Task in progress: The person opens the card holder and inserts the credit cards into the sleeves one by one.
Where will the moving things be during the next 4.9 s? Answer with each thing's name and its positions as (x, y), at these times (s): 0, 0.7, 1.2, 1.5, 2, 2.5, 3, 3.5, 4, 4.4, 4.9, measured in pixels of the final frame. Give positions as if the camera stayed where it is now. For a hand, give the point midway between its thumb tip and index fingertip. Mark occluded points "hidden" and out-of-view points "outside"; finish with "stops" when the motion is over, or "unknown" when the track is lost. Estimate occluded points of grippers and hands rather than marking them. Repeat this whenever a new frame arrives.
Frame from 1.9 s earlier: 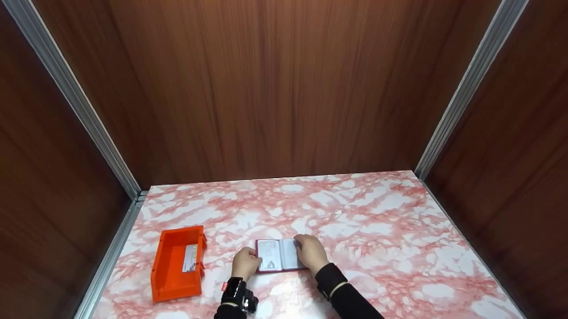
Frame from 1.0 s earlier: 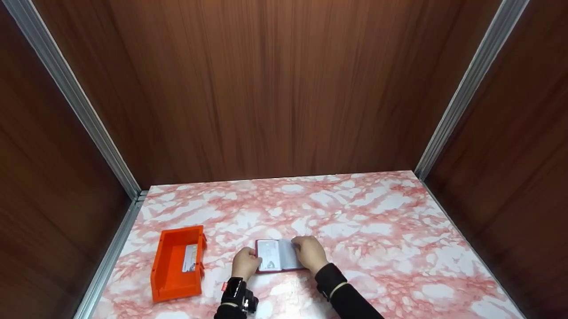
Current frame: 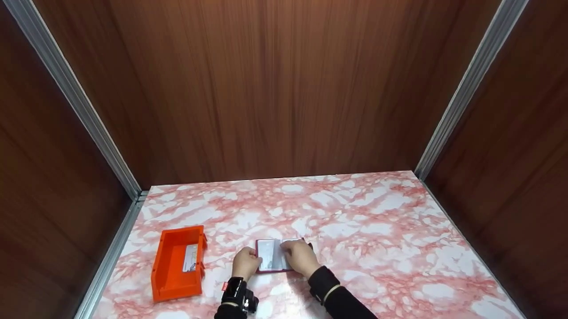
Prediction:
right hand: (287, 246) (279, 250) (278, 251) (278, 251) (278, 251) (279, 251) (279, 251) (286, 244) (300, 243) (306, 245) (309, 248)

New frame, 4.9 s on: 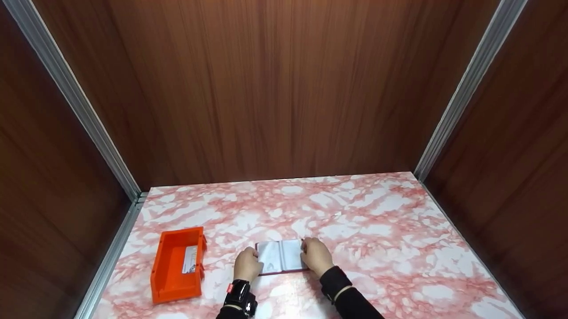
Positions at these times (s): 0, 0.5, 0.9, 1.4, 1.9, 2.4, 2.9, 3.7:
left hand: (263, 257) (263, 257) (263, 257) (262, 251) (250, 238) (223, 230) (200, 231) (191, 243)

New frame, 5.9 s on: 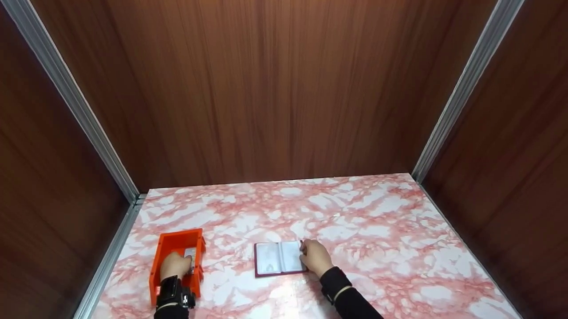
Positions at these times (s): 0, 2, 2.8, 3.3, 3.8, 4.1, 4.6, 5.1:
pale printed credit card: hidden hidden hidden (186, 248) (184, 242) (190, 236) (207, 234) (219, 234)

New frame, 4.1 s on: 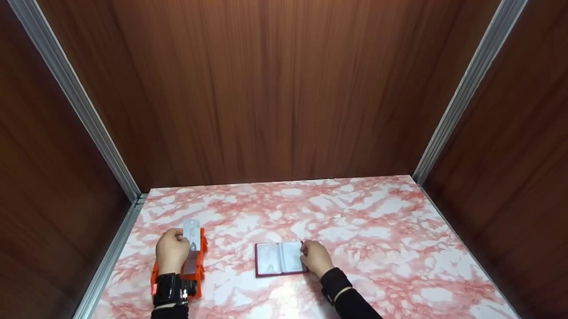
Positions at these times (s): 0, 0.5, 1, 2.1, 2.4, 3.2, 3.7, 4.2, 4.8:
pale printed credit card: (191, 235) (208, 233) (220, 234) (254, 240) (262, 242) (275, 247) (280, 248) stops
left hand: (186, 232) (204, 232) (217, 233) (251, 239) (259, 241) (273, 245) stops
right hand: (307, 250) (307, 251) (304, 249) (294, 238) stops

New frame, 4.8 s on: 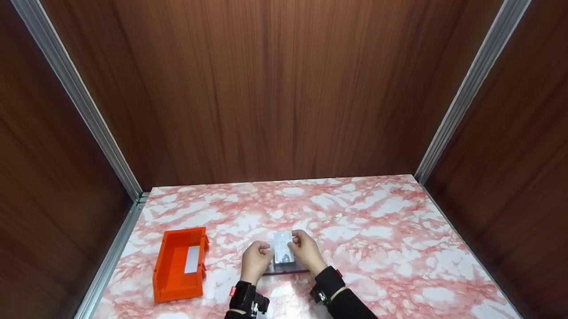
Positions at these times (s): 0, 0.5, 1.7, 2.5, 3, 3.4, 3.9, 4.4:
left hand: (275, 247) (265, 247) (262, 255) stops

